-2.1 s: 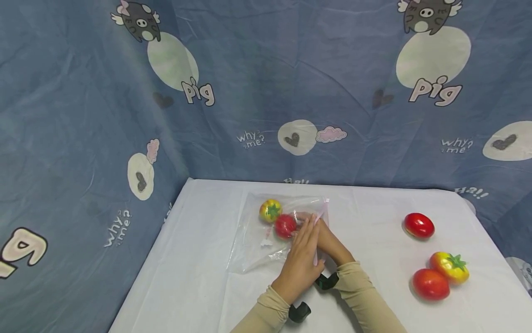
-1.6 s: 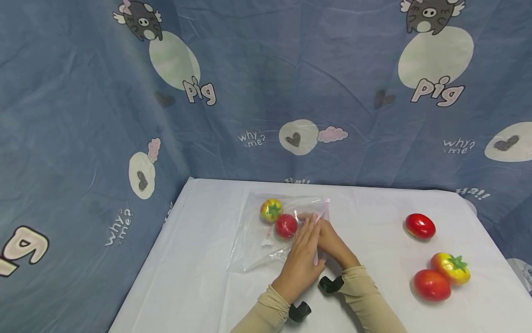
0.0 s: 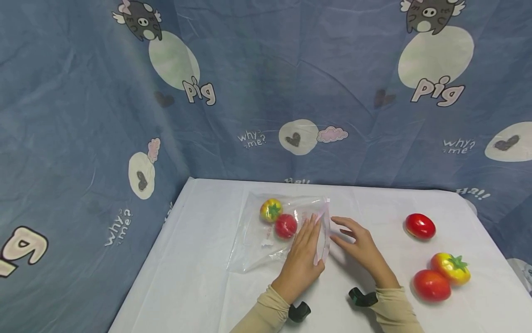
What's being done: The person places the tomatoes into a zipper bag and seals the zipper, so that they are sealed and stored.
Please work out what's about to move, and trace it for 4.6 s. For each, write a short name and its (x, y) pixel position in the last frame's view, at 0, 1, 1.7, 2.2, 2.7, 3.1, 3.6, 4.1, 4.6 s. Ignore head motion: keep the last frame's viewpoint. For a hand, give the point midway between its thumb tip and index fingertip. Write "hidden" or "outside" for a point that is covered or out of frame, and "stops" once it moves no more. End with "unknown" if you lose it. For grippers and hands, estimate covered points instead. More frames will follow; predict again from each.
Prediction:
right hand: (324, 227) (342, 230) (360, 231) (372, 233) (380, 238) (391, 242) (401, 251) (410, 260) (417, 266)

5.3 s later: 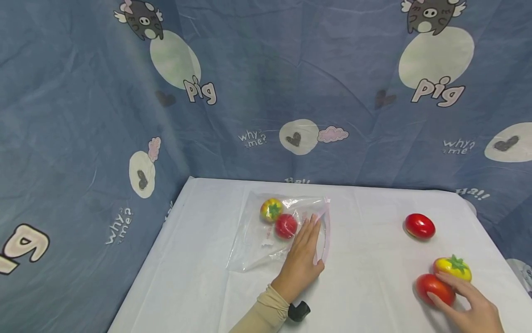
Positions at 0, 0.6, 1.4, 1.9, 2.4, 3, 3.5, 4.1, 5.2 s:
orange-red tomato: (435, 290) (434, 289) (420, 283) (407, 277) (397, 273) (384, 268) (377, 264) (369, 256) (355, 247)
right hand: (421, 282) (418, 286) (410, 278) (398, 273) (388, 270) (377, 264) (370, 260) (363, 254) (349, 247)

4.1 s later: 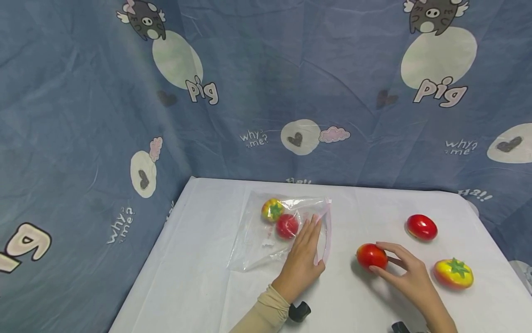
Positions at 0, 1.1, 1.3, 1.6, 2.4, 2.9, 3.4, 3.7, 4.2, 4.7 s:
orange-red tomato: (372, 256) (357, 248) (354, 246) (349, 244) (336, 239) (329, 239) (324, 238) (323, 237) stops
right hand: (364, 255) (350, 247) (348, 245) (342, 243) (329, 238) (320, 238) (313, 237) (310, 235) (307, 233) (304, 233)

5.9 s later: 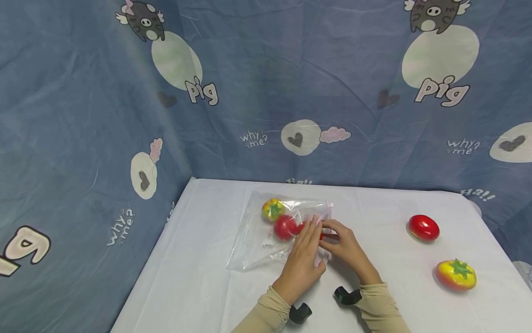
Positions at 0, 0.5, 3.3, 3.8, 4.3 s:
orange-red tomato: (303, 229) (299, 230) (285, 230) stops
right hand: (309, 233) (303, 233) (295, 226) (308, 229) (322, 227)

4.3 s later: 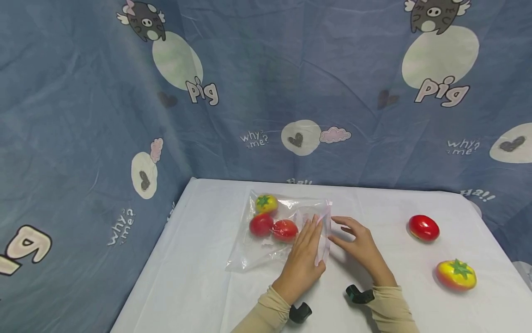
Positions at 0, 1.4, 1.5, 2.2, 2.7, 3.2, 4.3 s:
right hand: (323, 227) (363, 231) (366, 231) (398, 230) (419, 234) (429, 240) (440, 262)

